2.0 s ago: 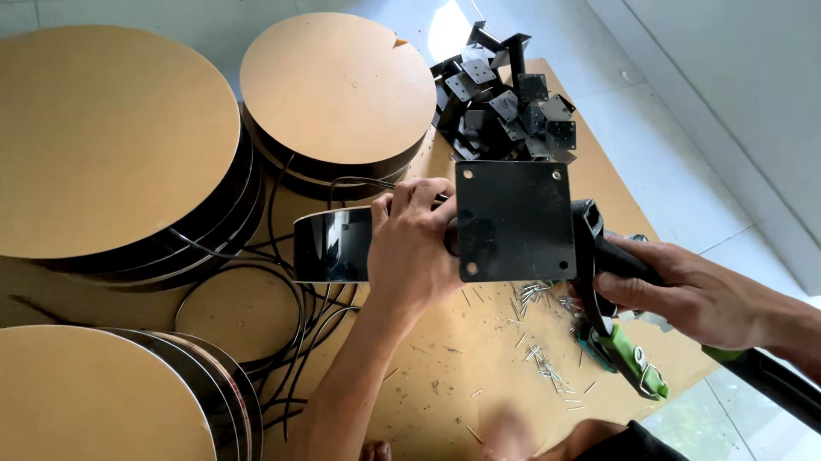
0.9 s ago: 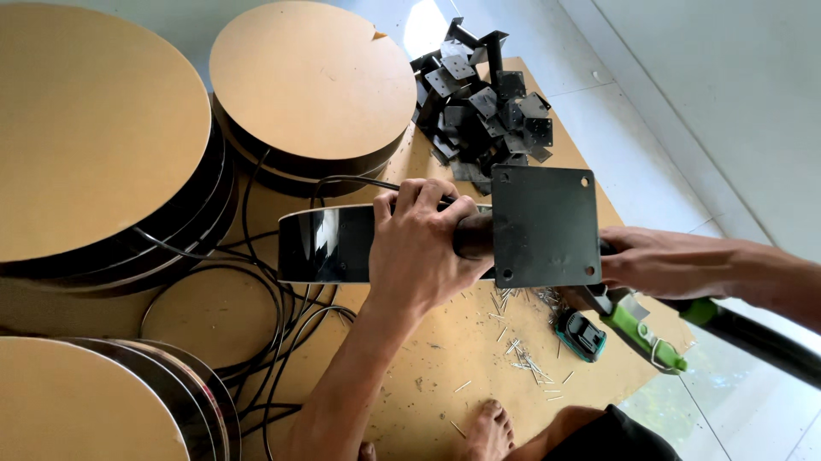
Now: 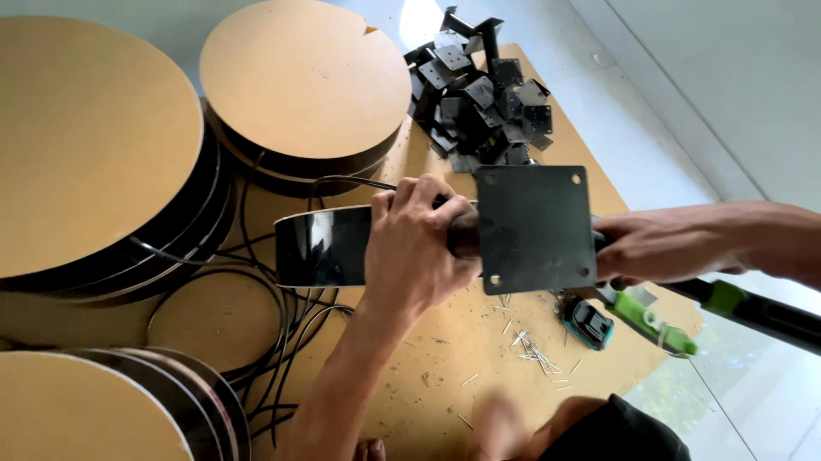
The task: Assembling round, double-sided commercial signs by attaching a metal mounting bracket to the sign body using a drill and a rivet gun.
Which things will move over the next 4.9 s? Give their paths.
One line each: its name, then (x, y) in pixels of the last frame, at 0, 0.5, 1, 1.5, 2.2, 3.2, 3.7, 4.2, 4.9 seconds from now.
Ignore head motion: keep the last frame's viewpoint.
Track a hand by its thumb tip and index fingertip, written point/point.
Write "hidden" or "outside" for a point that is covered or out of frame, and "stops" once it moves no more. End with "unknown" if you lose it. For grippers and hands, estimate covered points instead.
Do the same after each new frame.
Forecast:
round black-rimmed sign with metal mounting bracket: (423, 246) (426, 252) (422, 253) (427, 253) (409, 242) (422, 202) (429, 210) (426, 214) (439, 214)
black and green hand rivet gun: (635, 284) (639, 312) (644, 282) (648, 317) (643, 293) (484, 308) (504, 310) stops
left hand: (483, 243)/(465, 220) (479, 248)/(469, 234) (470, 248)/(465, 231) (479, 255)/(466, 237) (413, 241)/(410, 231) (411, 191)/(399, 181) (416, 208)/(407, 202) (414, 210)/(405, 202) (481, 264)/(506, 194)
right hand: (577, 276)/(562, 278) (557, 282)/(549, 285) (574, 286)/(564, 286) (556, 288)/(540, 290) (635, 323)/(620, 321) (461, 322)/(469, 316) (504, 250)/(528, 193) (478, 261)/(490, 220) (490, 260)/(501, 217)

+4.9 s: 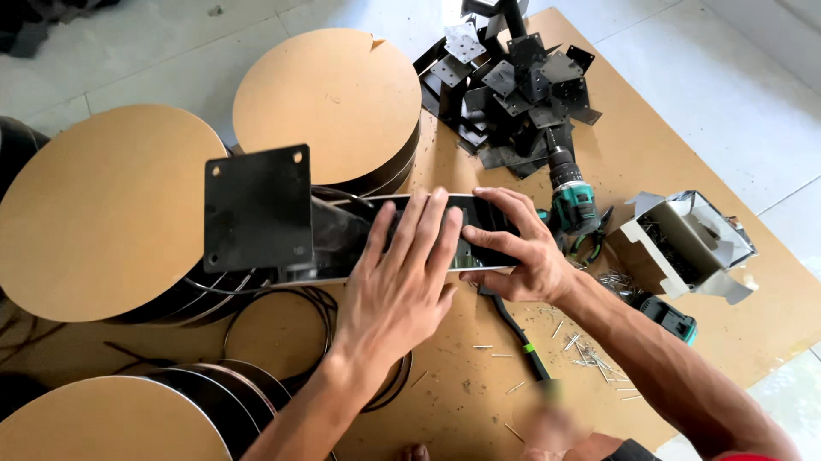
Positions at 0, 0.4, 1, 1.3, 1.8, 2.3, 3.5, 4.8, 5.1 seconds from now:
round black-rimmed sign with metal mounting bracket: (398, 238) (408, 240) (403, 241) (397, 246) (393, 240) (382, 248) (397, 245) (393, 221) (395, 221)
teal and black cordless drill: (572, 206) (572, 206) (572, 206) (569, 206) (647, 237) hidden (557, 227) (457, 116) (453, 114)
left hand: (452, 282)/(456, 212) (467, 270)/(472, 205) (477, 273)/(481, 205) (472, 276)/(479, 209) (466, 266)/(471, 203) (449, 255)/(470, 201) (444, 262)/(431, 190) (446, 232)/(404, 140) (448, 233)/(404, 139)
right hand: (466, 277)/(466, 232) (474, 283)/(478, 235) (607, 249)/(616, 222) (534, 221)/(546, 217) (615, 255)/(625, 232) unknown

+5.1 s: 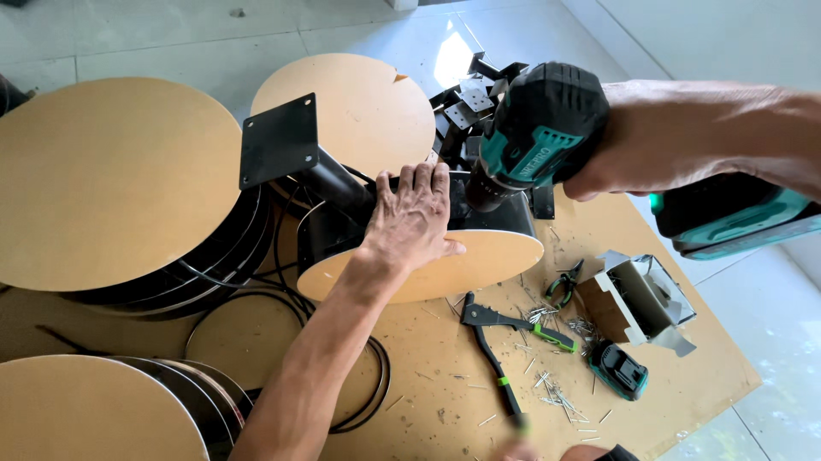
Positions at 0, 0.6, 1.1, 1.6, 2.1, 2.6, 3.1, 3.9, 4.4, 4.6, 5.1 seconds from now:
teal and black cordless drill: (552, 138) (548, 138) (542, 136) (539, 135) (537, 135) (533, 137) (532, 137) (574, 118) (612, 181) (586, 177) (600, 205)
right hand: (575, 196)/(608, 185) (574, 196)/(611, 180) (575, 195)/(611, 180) (575, 195)/(613, 185) (570, 193)/(605, 181) (572, 193)/(601, 177) (569, 193)/(598, 179) (607, 186)/(631, 183) (584, 219)/(593, 216) (533, 248)/(550, 237) (520, 259)/(527, 251)

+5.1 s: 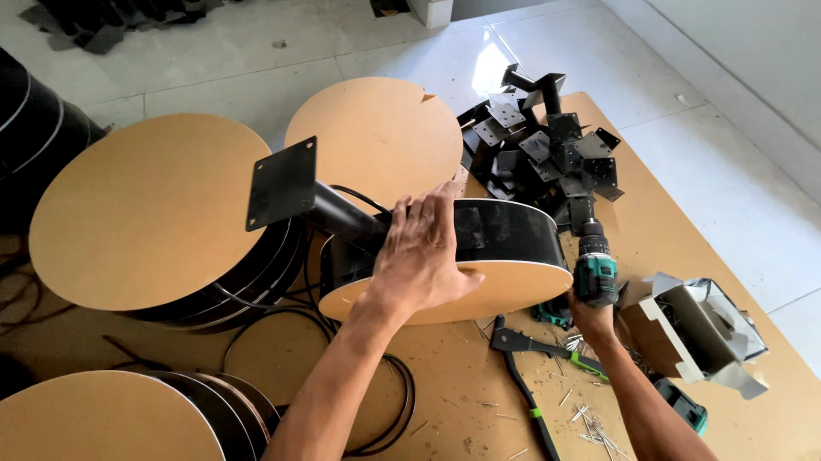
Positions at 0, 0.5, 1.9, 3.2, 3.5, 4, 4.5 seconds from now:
black and green hand rivet gun: (535, 371) (535, 371) (535, 371) (535, 371) (535, 371) (563, 389) (644, 325)
teal and black cordless drill: (591, 273) (531, 321) stops
right hand: (553, 284)/(560, 276) (716, 330)/(693, 313) (546, 240)/(541, 226) (535, 342)/(523, 337) (510, 408)/(536, 334) (544, 391)/(540, 374) (603, 321)/(605, 335)

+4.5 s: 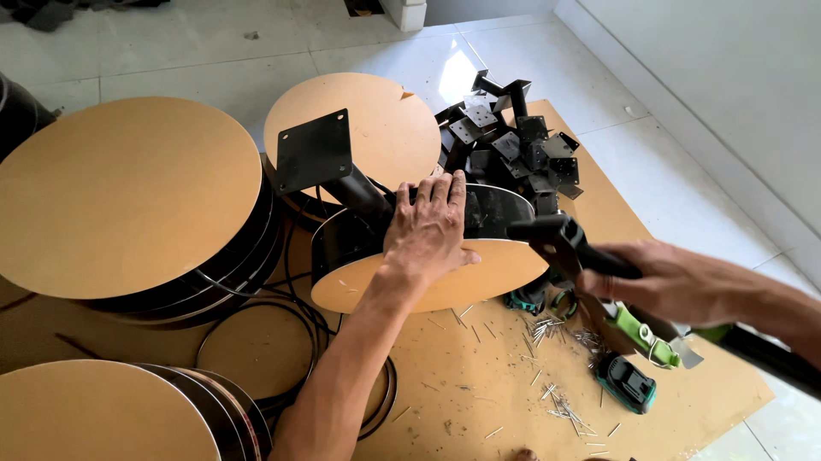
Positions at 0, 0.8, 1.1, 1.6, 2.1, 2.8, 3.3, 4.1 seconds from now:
black and green hand rivet gun: (622, 288) (608, 264) (607, 263) (599, 255) (589, 268) (603, 264) (583, 275) (596, 261)
right hand: (590, 285)/(587, 301) (558, 243)/(582, 270) (559, 245)/(570, 271) (539, 239)/(559, 249) (526, 248)/(560, 280) (561, 255)/(565, 259) (536, 253)/(556, 275) (567, 255)/(565, 256)

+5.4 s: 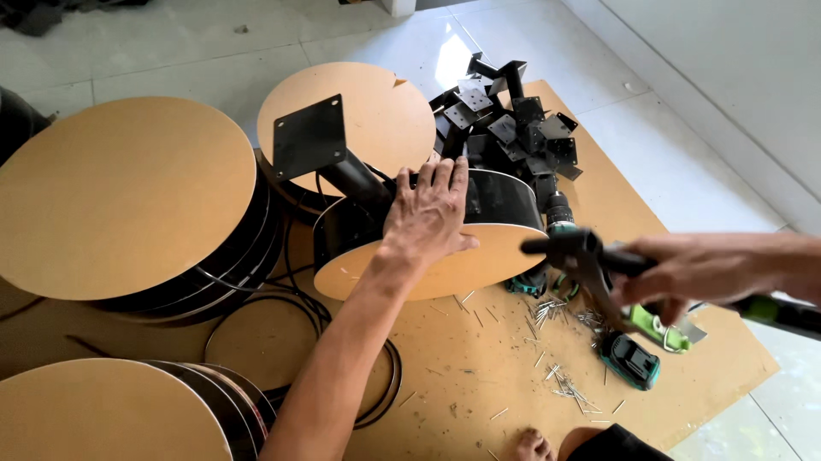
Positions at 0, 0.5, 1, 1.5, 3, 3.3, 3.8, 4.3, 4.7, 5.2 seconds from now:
round black-rimmed sign with metal mounting bracket: (428, 234) (431, 234) (442, 245) (444, 257) (431, 267) stops
black and green hand rivet gun: (635, 284) (566, 358) (507, 335) (517, 349) stops
teal and black cordless drill: (558, 227) (558, 227) (558, 227) (558, 227) (608, 223) (606, 220) (607, 211) (605, 214) (609, 212) (600, 214)
left hand: (476, 248)/(464, 156) (476, 252)/(446, 156) (482, 285)/(462, 195) (479, 295)/(464, 210) (485, 310)/(467, 220) (487, 309)/(469, 220) (490, 313)/(471, 222) (485, 308)/(469, 226) (491, 315)/(470, 226) (490, 314)/(469, 226)
right hand: (620, 298)/(621, 302) (533, 342)/(541, 358) (481, 355)/(492, 354) (549, 292)/(572, 275) (616, 276)/(620, 247) (613, 271)/(610, 240) (615, 266)/(596, 233) (617, 265)/(586, 231) (619, 265)/(595, 236) (613, 266)/(605, 243)

